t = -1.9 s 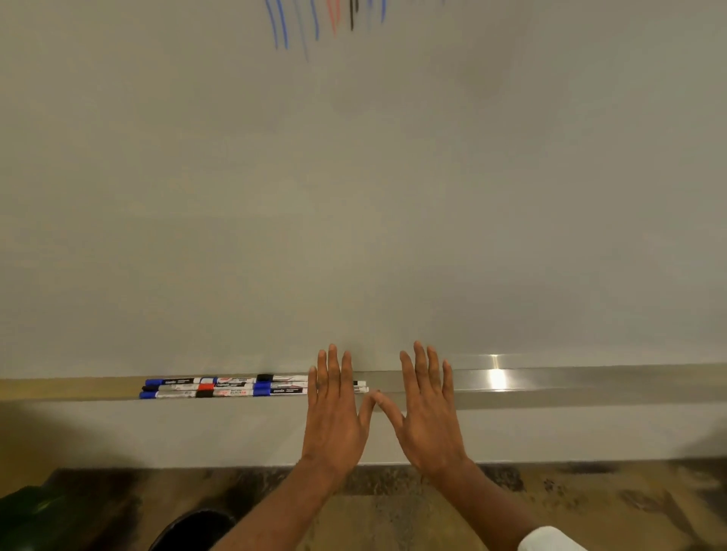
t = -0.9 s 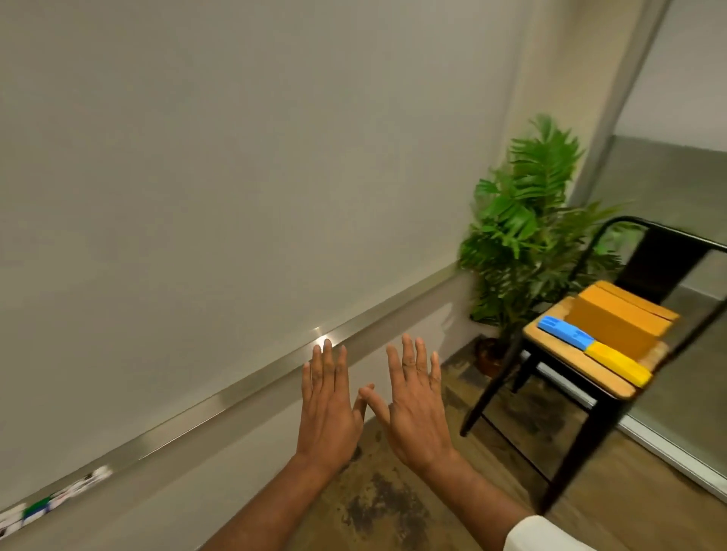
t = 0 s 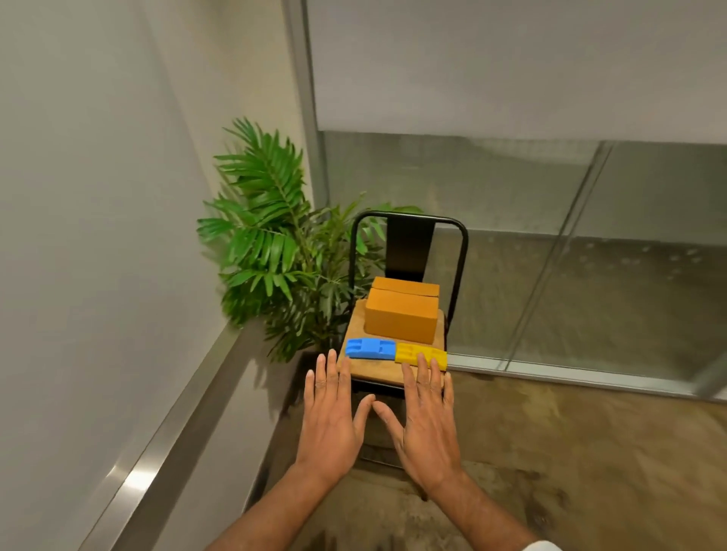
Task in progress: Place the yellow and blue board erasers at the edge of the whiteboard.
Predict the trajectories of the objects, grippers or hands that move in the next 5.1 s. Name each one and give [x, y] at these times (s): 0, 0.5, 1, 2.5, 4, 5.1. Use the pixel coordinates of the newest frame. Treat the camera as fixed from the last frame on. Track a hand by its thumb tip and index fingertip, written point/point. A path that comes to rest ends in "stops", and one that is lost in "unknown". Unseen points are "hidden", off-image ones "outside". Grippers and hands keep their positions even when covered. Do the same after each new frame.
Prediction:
yellow board eraser: [420, 356] [420, 356] [420, 356] [393, 320] outside outside
left hand: [369, 395]/[345, 359] [414, 358]/[396, 341] [414, 354]/[412, 339] [393, 332]/[399, 317] outside outside
right hand: [378, 402]/[408, 362] [437, 347]/[452, 324] [430, 353]/[437, 332] [413, 346]/[403, 311] outside outside

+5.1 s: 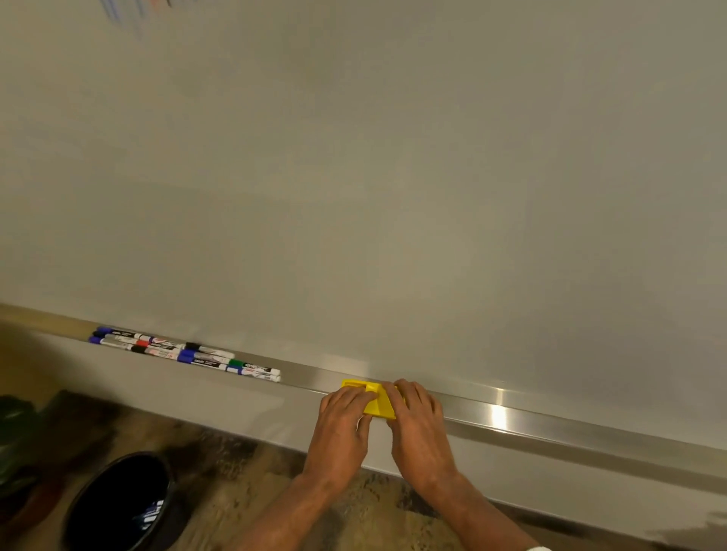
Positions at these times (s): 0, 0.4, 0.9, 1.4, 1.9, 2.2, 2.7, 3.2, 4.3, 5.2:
yellow board eraser: [373, 399] [344, 380] [335, 376] [337, 380] stops
left hand: [371, 418]/[376, 395] [339, 397]/[345, 376] [329, 392]/[335, 373] [329, 392]/[333, 374] [349, 380]/[344, 357] [384, 396]/[364, 361] [466, 445]/[439, 384] outside/[584, 481] outside outside
right hand: [393, 434]/[383, 390] [359, 415]/[352, 375] [351, 413]/[343, 374] [349, 410]/[345, 380] [359, 382]/[373, 365] [397, 397]/[415, 368] [483, 458]/[518, 410] outside unknown

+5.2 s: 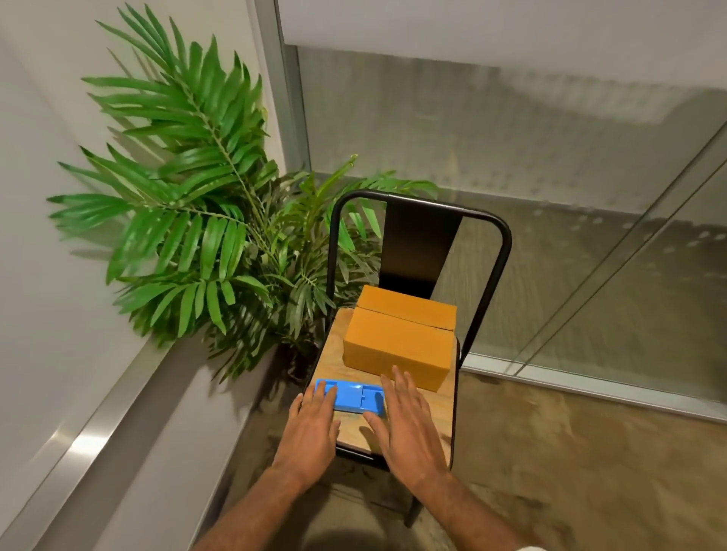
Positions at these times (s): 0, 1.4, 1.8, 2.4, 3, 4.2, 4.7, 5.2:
blue board eraser: [351, 398] [329, 387] [314, 402] outside hidden hidden hidden hidden
left hand: [338, 414]/[332, 378] [325, 416]/[324, 384] [307, 430]/[306, 396] outside unknown
right hand: [368, 410]/[384, 372] [356, 418]/[346, 376] [351, 438]/[332, 384] outside/[222, 525] unknown

